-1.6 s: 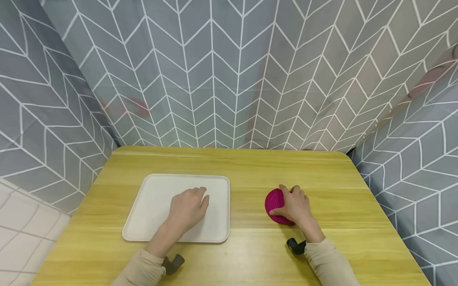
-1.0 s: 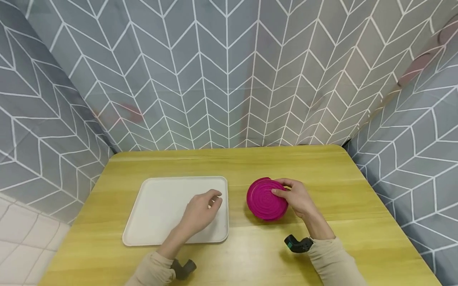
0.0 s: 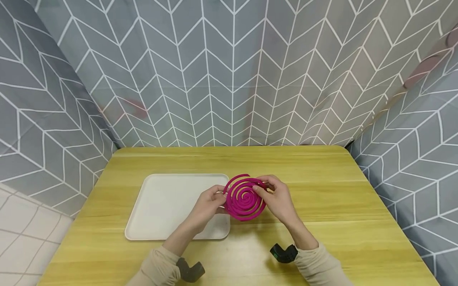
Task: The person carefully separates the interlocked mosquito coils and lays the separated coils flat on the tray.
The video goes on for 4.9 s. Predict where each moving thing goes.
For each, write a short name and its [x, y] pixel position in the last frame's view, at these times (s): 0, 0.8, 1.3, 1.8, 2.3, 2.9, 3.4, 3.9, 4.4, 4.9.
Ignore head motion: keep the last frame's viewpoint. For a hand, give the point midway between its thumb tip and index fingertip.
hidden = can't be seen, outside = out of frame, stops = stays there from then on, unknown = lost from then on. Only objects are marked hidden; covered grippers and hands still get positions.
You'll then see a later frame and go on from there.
magenta spiral mosquito coil: [244, 198] [243, 193] [243, 192] [242, 190] [242, 191] [240, 189] [241, 188] [241, 190] stops
left hand: [227, 195] [225, 192] [225, 192] [224, 190] [223, 189] [222, 187] [222, 187] [222, 187] [227, 192] [225, 191]

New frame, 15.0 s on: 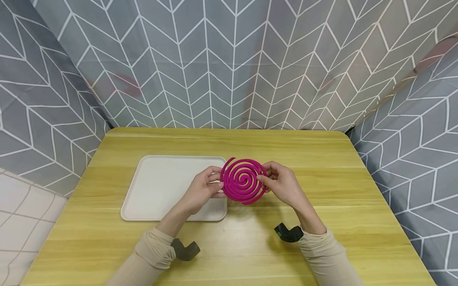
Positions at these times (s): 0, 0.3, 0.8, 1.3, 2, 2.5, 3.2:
magenta spiral mosquito coil: [243, 180] [243, 180] [243, 181] [243, 181] [243, 181] [228, 176] [167, 183]
magenta spiral mosquito coil: [245, 181] [245, 181] [245, 181] [245, 182] [248, 182] [251, 176] [218, 193]
left hand: [223, 178] [223, 179] [224, 178] [223, 180] [225, 180] [209, 175] [148, 181]
right hand: [255, 175] [255, 176] [255, 175] [255, 176] [258, 176] [262, 172] [225, 188]

